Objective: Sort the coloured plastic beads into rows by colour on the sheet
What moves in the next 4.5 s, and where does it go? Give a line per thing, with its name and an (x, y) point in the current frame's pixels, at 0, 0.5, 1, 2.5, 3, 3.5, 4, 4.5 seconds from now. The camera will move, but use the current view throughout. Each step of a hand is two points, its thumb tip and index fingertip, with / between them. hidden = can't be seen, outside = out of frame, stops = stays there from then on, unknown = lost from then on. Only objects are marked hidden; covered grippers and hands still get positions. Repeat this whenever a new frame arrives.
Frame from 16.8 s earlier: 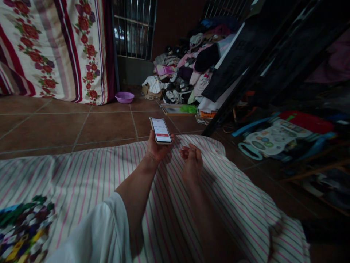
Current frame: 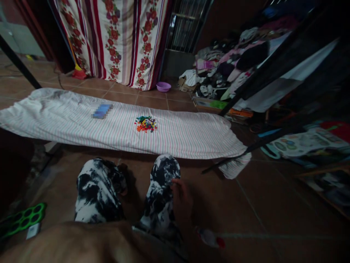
right hand: (175, 185)/(172, 182) (188, 190)/(186, 186) (192, 189)/(192, 188) unknown

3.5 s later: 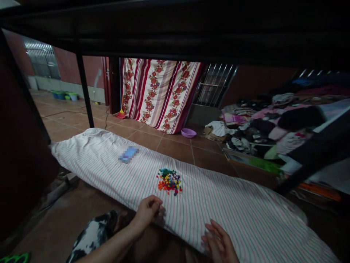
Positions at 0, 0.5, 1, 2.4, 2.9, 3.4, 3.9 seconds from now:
left hand: (165, 200)/(162, 204) (152, 170)/(151, 170) (135, 168)/(135, 166) (130, 163)/(132, 162) (156, 177)/(154, 174) (168, 188)/(168, 180) (162, 181)/(164, 178)
right hand: (207, 222)/(206, 214) (186, 182)/(187, 179) (190, 181)/(191, 180) (186, 177)/(185, 176) (186, 183)/(185, 181) (181, 190)/(179, 186) (175, 186)/(173, 182)

